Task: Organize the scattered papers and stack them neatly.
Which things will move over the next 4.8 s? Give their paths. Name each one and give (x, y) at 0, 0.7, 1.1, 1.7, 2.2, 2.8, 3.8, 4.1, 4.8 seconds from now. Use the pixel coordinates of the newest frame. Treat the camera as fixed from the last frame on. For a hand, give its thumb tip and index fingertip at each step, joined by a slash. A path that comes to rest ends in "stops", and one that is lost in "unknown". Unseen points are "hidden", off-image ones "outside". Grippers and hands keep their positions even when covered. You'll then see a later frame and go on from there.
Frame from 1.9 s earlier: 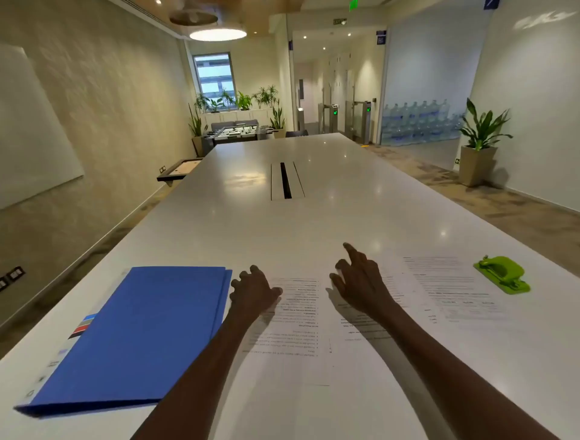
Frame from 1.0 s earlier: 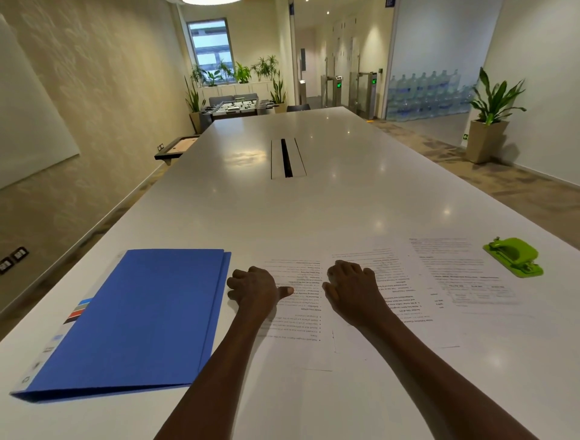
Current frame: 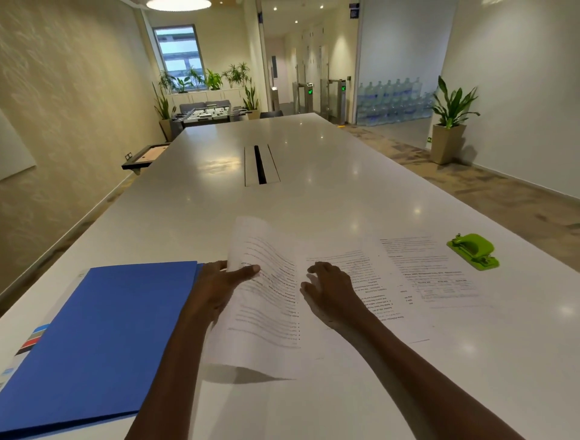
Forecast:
printed white paper sheets: (261, 298) (280, 222) (276, 244) (272, 250) (271, 248) (276, 246) (254, 234) (245, 239) (248, 246)
printed white paper sheets: (364, 290) (363, 295) (363, 295) (364, 298) (364, 290) (367, 290) (368, 268) (356, 279) (290, 338)
printed white paper sheets: (428, 270) (428, 270) (428, 270) (428, 270) (428, 270) (432, 297) (425, 266) (405, 252) (383, 279)
left hand: (260, 272)/(249, 268) (253, 215)/(251, 198) (245, 237)/(244, 220) (241, 241)/(241, 224) (240, 239)/(240, 223) (245, 237)/(245, 222) (222, 228)/(219, 212) (214, 234)/(209, 219) (218, 240)/(213, 223)
right hand: (305, 283)/(309, 274) (358, 282)/(398, 270) (357, 281)/(398, 264) (368, 275)/(394, 262) (359, 282)/(385, 265) (379, 275)/(397, 261) (380, 220)/(394, 209) (369, 228)/(382, 227) (402, 269)/(422, 258)

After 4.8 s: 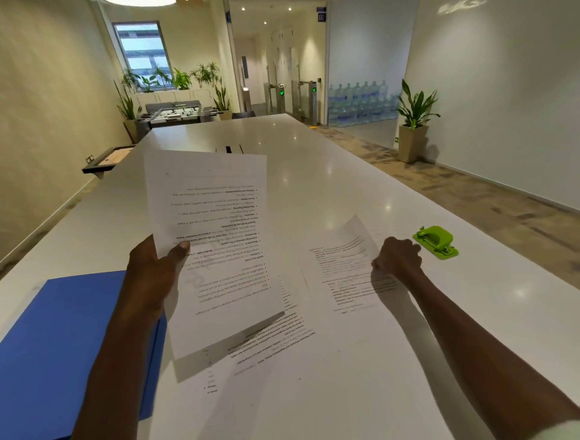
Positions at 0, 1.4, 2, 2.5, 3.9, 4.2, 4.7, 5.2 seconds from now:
printed white paper sheets: (217, 247) (236, 249) (233, 224) hidden hidden hidden hidden hidden
printed white paper sheets: (353, 272) (367, 257) (328, 146) (298, 221) (344, 147) (358, 161) (349, 202) (298, 169)
left hand: (187, 242)/(181, 225) (206, 241)/(206, 227) (219, 216)/(215, 204) (253, 224)/(259, 211) (301, 146)/(310, 139) (322, 166)/(324, 162) (330, 223)/(320, 215) (270, 190)/(262, 182)
right hand: (372, 262)/(390, 251) (384, 236)/(392, 236) (378, 130)/(385, 109) (337, 198)/(336, 196) (385, 166)/(383, 148) (392, 178)/(406, 165) (373, 228)/(376, 214) (337, 251)/(357, 232)

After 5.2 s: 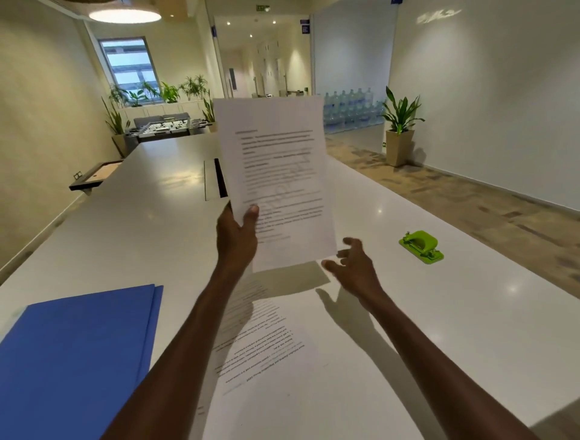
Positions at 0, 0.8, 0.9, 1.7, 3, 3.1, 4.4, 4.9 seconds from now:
printed white paper sheets: (254, 345) (305, 307) (317, 301) (341, 296) (345, 250) (341, 234) (304, 217) (292, 223)
printed white paper sheets: (279, 183) (216, 187) (217, 188) (211, 200) (200, 209) (204, 210) hidden hidden
left hand: (253, 204)/(245, 196) (199, 215)/(190, 206) (200, 215)/(191, 207) (197, 227)/(187, 218) (191, 233)/(181, 222) (194, 234)/(185, 223) (267, 225)/(266, 224) (267, 236)/(254, 225)
right hand: (323, 262)/(342, 241) (303, 324)/(303, 287) (317, 318)/(315, 284) (334, 295)/(367, 269) (349, 257)/(367, 220) (343, 240)/(360, 199) (317, 213)/(330, 196) (319, 223)/(327, 205)

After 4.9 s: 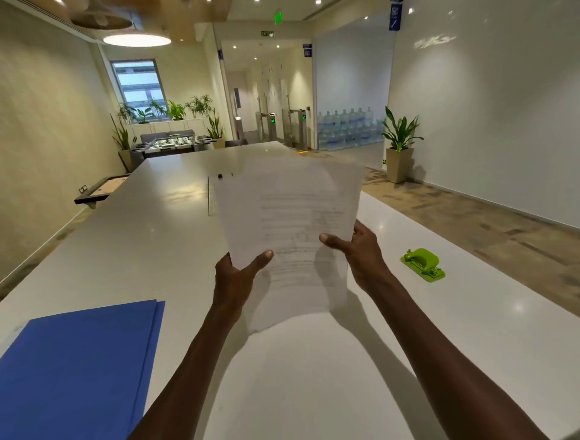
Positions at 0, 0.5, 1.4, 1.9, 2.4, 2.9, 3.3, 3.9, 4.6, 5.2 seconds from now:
printed white paper sheets: (295, 240) (286, 235) (303, 248) (292, 228) (301, 266) (304, 257) (328, 234) (331, 210) (326, 227) (342, 271)
left hand: (269, 253)/(258, 241) (269, 243)/(256, 236) (266, 249)/(269, 235) (256, 241)/(240, 228) (278, 299)/(258, 287) (268, 284)/(251, 275) (281, 234)/(279, 213) (324, 221)/(310, 211) (327, 252)/(308, 243) (330, 275)/(326, 270)
right hand: (321, 240)/(329, 223) (313, 234)/(318, 217) (330, 217)/(334, 194) (351, 217)/(355, 204) (350, 283)/(351, 270) (353, 277)/(368, 253) (356, 230)/(368, 179) (358, 215)/(358, 204) (354, 250)/(354, 239) (375, 278)/(376, 261)

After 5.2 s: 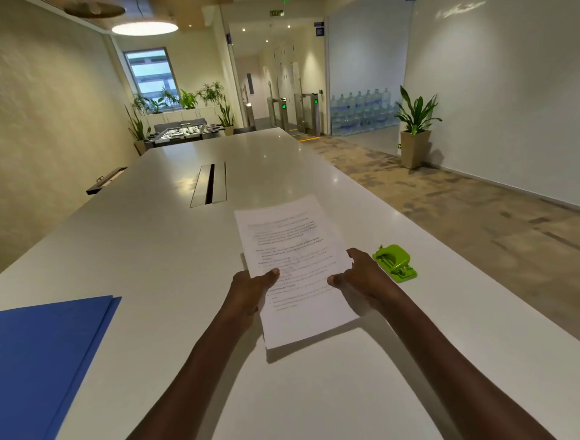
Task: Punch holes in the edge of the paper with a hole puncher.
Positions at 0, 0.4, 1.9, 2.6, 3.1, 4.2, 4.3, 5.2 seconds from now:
printed white paper sheets: (295, 270) (319, 299) (359, 285) (364, 291) (364, 290) (346, 286) (337, 283) (274, 309)
left hand: (279, 275)/(278, 269) (281, 299)/(288, 299) (321, 285)/(327, 284) (324, 285)/(329, 285) (322, 286)/(328, 284) (309, 290)/(314, 288) (302, 289)/(307, 286) (227, 308)/(231, 311)
right hand: (330, 280)/(335, 260) (356, 303)/(367, 285) (395, 252)/(400, 250) (396, 257)/(413, 258) (400, 264)/(419, 253) (395, 259)/(401, 257) (394, 259)/(401, 256) (314, 284)/(316, 285)

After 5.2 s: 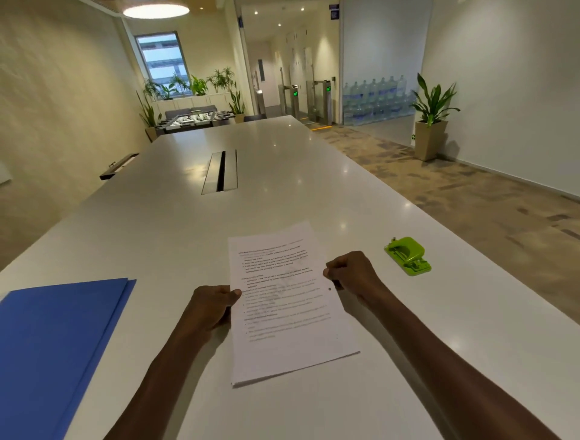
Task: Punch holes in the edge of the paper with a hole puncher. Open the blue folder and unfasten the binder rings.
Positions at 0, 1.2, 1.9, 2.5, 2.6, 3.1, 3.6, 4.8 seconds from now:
printed white paper sheets: (285, 298) (270, 311) stops
blue ring binder folder: (47, 349) (47, 349) (79, 343) (81, 341) (83, 339) (50, 352) (38, 349) (62, 354)
left hand: (239, 295)/(242, 297) (160, 332)/(149, 323) outside/(51, 375) outside outside outside outside outside
right hand: (325, 274)/(327, 275) (273, 284)/(276, 279) (117, 377)/(91, 357) (106, 374)/(84, 362) (101, 374)/(84, 363) (109, 368)/(93, 361) (91, 366)/(96, 359) outside

